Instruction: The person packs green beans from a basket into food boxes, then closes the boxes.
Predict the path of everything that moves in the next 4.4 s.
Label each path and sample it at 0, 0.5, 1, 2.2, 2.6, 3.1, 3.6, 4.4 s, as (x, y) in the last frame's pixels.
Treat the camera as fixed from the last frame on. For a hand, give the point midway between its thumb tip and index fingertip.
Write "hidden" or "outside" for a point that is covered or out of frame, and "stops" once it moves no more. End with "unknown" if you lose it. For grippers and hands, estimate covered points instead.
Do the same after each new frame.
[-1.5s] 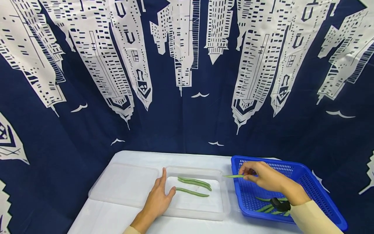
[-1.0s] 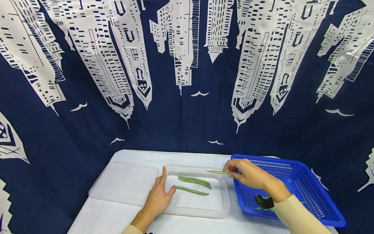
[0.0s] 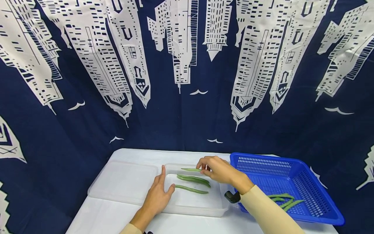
green bean: (198, 170) (191, 171) (187, 172) (190, 186) stops
right hand: (203, 171) (195, 172) (192, 173) (215, 169) (238, 171) (261, 184) (271, 192) (274, 196)

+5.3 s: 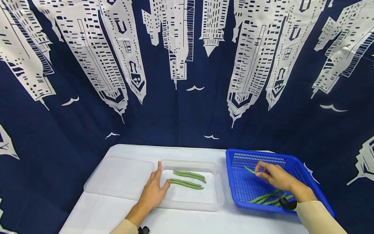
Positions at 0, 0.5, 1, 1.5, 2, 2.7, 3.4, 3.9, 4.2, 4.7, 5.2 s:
green bean: (259, 175) (254, 169) (241, 168) (222, 173) (205, 173) (193, 169) (187, 168) (187, 170) (188, 179) stops
right hand: (259, 174) (254, 168) (244, 168) (226, 174) (211, 174) (196, 170) (190, 168) (188, 169) (189, 169) (195, 166) (211, 166)

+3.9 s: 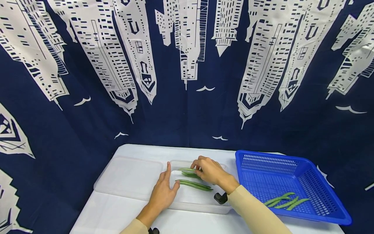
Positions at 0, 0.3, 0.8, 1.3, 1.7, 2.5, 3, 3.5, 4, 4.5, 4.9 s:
green bean: (196, 171) (197, 180) stops
green bean: (278, 199) (278, 199) (278, 199) (278, 199) (278, 199) (278, 199) (278, 199) (276, 198) (271, 188) (267, 178) (268, 174)
right hand: (198, 170) (199, 170) (205, 168) (221, 168) (238, 172) (273, 191) (279, 198) (280, 197) (279, 187) (271, 179) (274, 175)

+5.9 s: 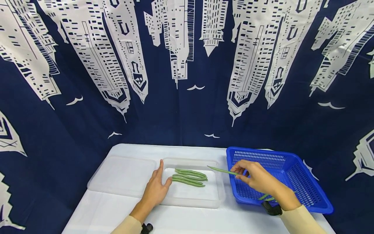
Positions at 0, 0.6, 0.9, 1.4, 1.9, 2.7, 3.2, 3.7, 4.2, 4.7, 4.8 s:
green bean: (228, 172) (207, 176) (195, 174) (188, 174) (188, 185) stops
right hand: (238, 175) (216, 178) (206, 176) (197, 176) (195, 177) (222, 169) (248, 174) (270, 188) (280, 196) stops

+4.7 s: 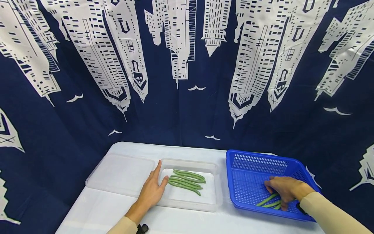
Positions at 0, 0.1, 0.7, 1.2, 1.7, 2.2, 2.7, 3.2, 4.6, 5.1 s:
green bean: (270, 198) (270, 198) (267, 186) (266, 186) (263, 179) (258, 172) (242, 171) (226, 174) (192, 178) (187, 179)
green bean: (274, 204) (274, 204) (263, 190) stops
green bean: (280, 206) (280, 206) (265, 192) stops
right hand: (282, 201) (282, 200) (275, 186) (270, 186) (267, 179) (260, 173) (245, 171) (228, 174) (194, 179) (188, 180)

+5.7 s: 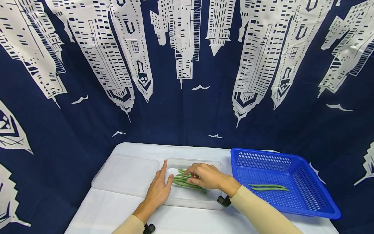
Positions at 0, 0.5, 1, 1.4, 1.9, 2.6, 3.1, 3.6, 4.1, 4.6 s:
green bean: (191, 179) (187, 200) stops
green bean: (268, 185) (268, 185) (268, 185) (268, 185) (268, 185) (268, 185) (268, 185) (267, 184) (266, 182) (263, 174)
right hand: (190, 179) (196, 177) (210, 171) (229, 165) (255, 170) (266, 183) (268, 185) (268, 185) (267, 181) (264, 175)

